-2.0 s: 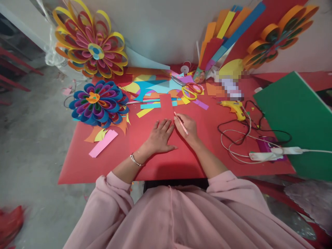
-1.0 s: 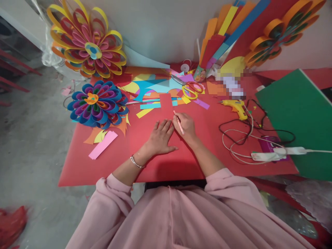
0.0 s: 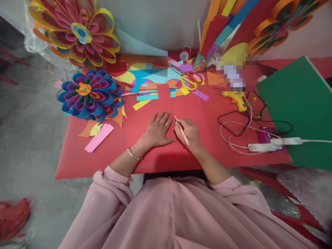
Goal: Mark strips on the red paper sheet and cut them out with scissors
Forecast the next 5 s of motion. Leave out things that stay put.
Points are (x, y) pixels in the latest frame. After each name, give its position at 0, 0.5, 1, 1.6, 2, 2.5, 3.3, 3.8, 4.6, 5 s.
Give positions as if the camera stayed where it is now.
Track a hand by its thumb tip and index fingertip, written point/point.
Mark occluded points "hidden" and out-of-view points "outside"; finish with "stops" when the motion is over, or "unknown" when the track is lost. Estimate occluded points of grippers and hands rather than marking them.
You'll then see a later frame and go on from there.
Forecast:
pink pencil: (182, 131) (192, 164) (197, 177) (199, 183) (192, 157) (179, 107) (187, 118) stops
right hand: (178, 123)/(174, 122) (186, 151)/(181, 151) (190, 164)/(184, 162) (190, 167)/(184, 165) (185, 147)/(181, 146) (174, 102)/(171, 104) (181, 117)/(180, 114) stops

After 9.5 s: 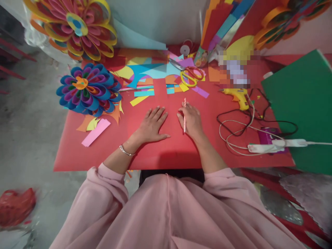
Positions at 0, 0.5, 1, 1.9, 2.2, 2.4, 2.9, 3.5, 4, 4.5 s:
pink pencil: (185, 116) (184, 116) (185, 114) (185, 113) (185, 115) (188, 114) (177, 108) (175, 110) (176, 110) (178, 126)
right hand: (178, 113)/(177, 112) (178, 113)/(177, 112) (177, 113)/(176, 111) (178, 113)/(177, 111) (178, 112)/(177, 111) (182, 108)/(178, 105) (171, 103)/(169, 103) (171, 104)/(169, 105) (171, 104)/(169, 106) (174, 119)/(171, 120)

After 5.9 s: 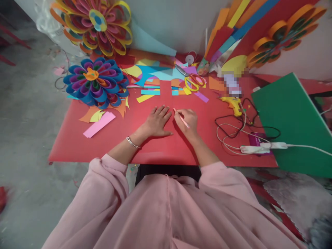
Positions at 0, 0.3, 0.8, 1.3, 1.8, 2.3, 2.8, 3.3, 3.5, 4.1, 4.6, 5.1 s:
pink pencil: (182, 118) (179, 110) (198, 176) (179, 110) stops
left hand: (172, 134)/(171, 113) (172, 134)/(171, 112) (172, 134)/(171, 113) (172, 134)/(171, 113) (171, 134)/(171, 113) (167, 134)/(167, 112) (164, 133)/(164, 112) (164, 133)/(164, 112) (164, 133)/(164, 112) (166, 133)/(166, 111) stops
right hand: (177, 112)/(175, 114) (175, 104)/(173, 107) (188, 164)/(186, 166) (173, 109)/(172, 106) (173, 110)/(171, 108) (172, 110)/(171, 109) (169, 111)/(171, 109) (169, 111)/(171, 109) (170, 111)/(171, 110) (169, 111)/(170, 107) stops

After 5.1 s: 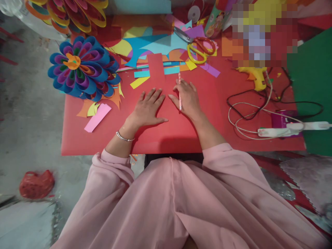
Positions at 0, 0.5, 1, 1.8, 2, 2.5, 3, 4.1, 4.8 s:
pink pencil: (179, 92) (179, 92) (179, 92) (180, 92) (180, 91) (179, 93) (179, 93) (187, 88) (178, 89)
right hand: (169, 95)/(170, 87) (169, 94)/(171, 92) (169, 94)/(171, 92) (169, 95)/(171, 91) (169, 95)/(171, 90) (170, 94)/(171, 92) (169, 94)/(171, 92) (180, 77)/(173, 77) (168, 81)/(169, 85)

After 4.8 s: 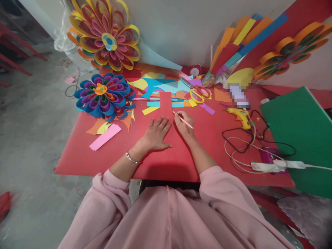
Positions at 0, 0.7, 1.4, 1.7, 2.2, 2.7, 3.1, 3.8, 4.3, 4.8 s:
pink pencil: (183, 120) (180, 121) (193, 174) (199, 192) (182, 130) (185, 130) stops
right hand: (175, 113)/(175, 115) (175, 114)/(173, 117) (183, 162)/(182, 165) (185, 177)/(184, 180) (175, 125)/(173, 126) (179, 125)/(178, 126) stops

